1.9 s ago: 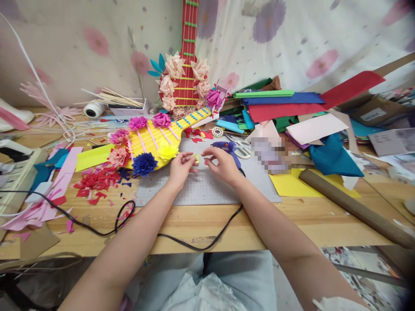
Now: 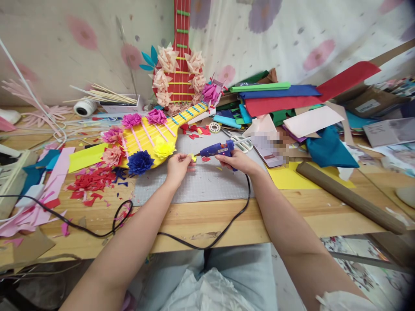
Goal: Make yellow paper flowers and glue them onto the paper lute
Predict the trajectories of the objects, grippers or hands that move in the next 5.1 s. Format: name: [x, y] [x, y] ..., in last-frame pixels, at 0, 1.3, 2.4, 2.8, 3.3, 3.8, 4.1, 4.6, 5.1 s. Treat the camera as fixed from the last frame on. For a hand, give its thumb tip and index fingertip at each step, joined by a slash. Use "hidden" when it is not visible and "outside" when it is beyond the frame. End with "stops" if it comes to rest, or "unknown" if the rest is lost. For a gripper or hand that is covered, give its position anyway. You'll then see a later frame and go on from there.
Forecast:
left hand: [192, 154]/[189, 157] [195, 157]/[192, 159] [164, 135]/[161, 135] [142, 139]/[135, 133] [142, 148]/[138, 142] [149, 154]/[148, 153] [154, 161]/[155, 156] [160, 162]/[161, 159] [161, 160]/[160, 158]
right hand: [215, 156]/[223, 164] [216, 154]/[224, 163] [222, 160]/[235, 156] [172, 163]/[172, 144] [158, 156]/[154, 137] [158, 152]/[162, 134] stops

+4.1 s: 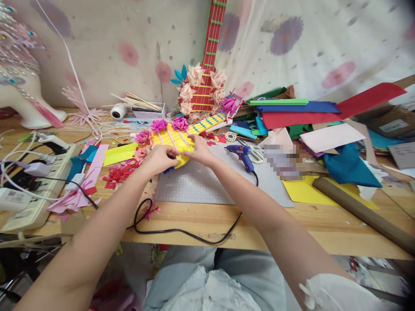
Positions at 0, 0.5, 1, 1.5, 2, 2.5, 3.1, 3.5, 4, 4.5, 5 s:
left hand: [177, 161]/[179, 157] [183, 163]/[183, 160] [183, 161]/[182, 159] [182, 160]/[177, 148] [182, 155]/[177, 144] [180, 150]/[173, 139] [205, 158]/[211, 149] [205, 164]/[208, 153] [208, 165]/[208, 156] [208, 166]/[209, 159] [213, 166]/[214, 165]
right hand: [182, 153]/[187, 138] [183, 153]/[187, 138] [182, 153]/[187, 138] [183, 154]/[187, 138] [180, 153]/[187, 138] [198, 149]/[203, 134] [219, 161]/[216, 156] [212, 163]/[212, 156] [215, 162]/[214, 154] [220, 160]/[218, 153] [217, 163]/[214, 158]

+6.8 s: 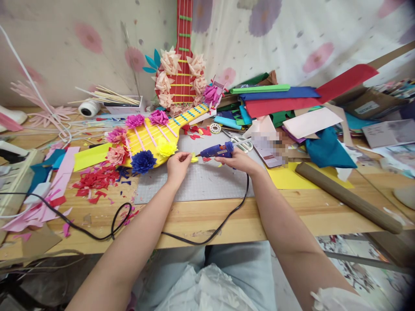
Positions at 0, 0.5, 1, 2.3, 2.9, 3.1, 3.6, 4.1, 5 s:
blue hot glue gun: [221, 149] [222, 150] [222, 149] [229, 140] [227, 144] stops
small yellow paper petal: [194, 158] [194, 158] [195, 157] [196, 154] [193, 148] [193, 147] [197, 146] [186, 156] [181, 159]
left hand: [191, 155]/[192, 155] [192, 156]/[193, 156] [193, 156]/[193, 156] [195, 154]/[194, 153] [192, 151]/[190, 150] [193, 150]/[191, 149] [171, 144]/[171, 124] [157, 154]/[170, 131] [162, 157]/[174, 152]
right hand: [215, 158]/[219, 160] [215, 158]/[216, 157] [215, 157]/[217, 157] [221, 145]/[225, 147] [213, 157]/[221, 156] [197, 151]/[199, 150] [195, 147]/[200, 148] [186, 158]/[194, 153] [182, 162]/[190, 156]

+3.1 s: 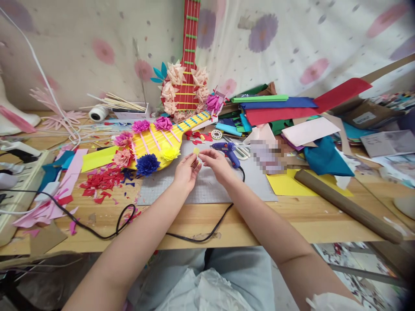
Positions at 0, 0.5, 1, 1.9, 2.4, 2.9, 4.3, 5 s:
small yellow paper petal: [196, 152] [199, 151] [188, 160] [183, 163] [183, 163] [175, 163] hidden hidden
left hand: [195, 155]/[193, 153] [175, 148]/[176, 130] [161, 157]/[174, 136] [166, 160]/[177, 156] [167, 160]/[181, 153] [166, 155]/[179, 144] [168, 159]/[178, 144] [164, 156]/[176, 140]
right hand: [199, 155]/[201, 155] [197, 152]/[202, 153] [188, 162]/[196, 157] [184, 165]/[192, 160] [184, 166]/[192, 161] [175, 167]/[183, 159] [179, 164]/[182, 155] [181, 163]/[178, 148]

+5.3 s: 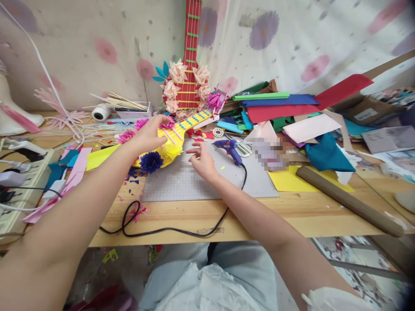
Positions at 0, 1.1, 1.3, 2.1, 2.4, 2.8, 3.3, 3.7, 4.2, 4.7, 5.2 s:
left hand: [165, 138]/[171, 123] [195, 163]/[198, 154] [197, 165]/[200, 154] [199, 158]/[198, 158] [199, 157]/[197, 159] [197, 157]/[197, 158] [197, 157]/[197, 159] [198, 157]/[197, 159] [199, 158]/[198, 160] stops
right hand: [194, 158]/[191, 146] [203, 159]/[205, 161] [206, 160]/[208, 162] [232, 152]/[237, 151] [223, 149]/[227, 149] [221, 157]/[224, 161] [218, 158]/[222, 162] [218, 158]/[222, 163] [218, 157]/[222, 161] [219, 155]/[223, 160] [219, 148]/[224, 149]

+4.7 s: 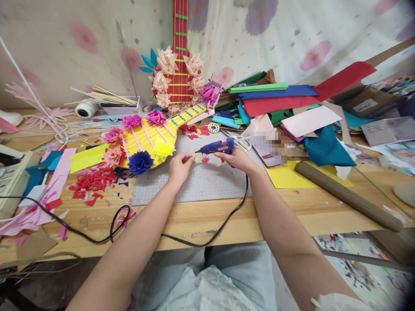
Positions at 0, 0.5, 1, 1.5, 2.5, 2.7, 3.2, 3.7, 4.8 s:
small yellow paper petal: [196, 157] [195, 157] [194, 150] [197, 148] [172, 158] [170, 156] [167, 157] hidden hidden
left hand: [195, 157]/[194, 158] [195, 157]/[195, 156] [195, 150]/[191, 153] [197, 153]/[193, 152] [166, 150]/[167, 125] [166, 150]/[166, 125] [167, 150]/[166, 126] [170, 157]/[168, 129] [183, 145]/[189, 126]
right hand: [214, 153]/[218, 157] [214, 145]/[220, 145] [205, 153]/[211, 153] [195, 148]/[199, 150] [175, 160]/[178, 152] [171, 159]/[177, 150] [168, 157]/[176, 149] [172, 152]/[177, 146] [199, 153]/[200, 149]

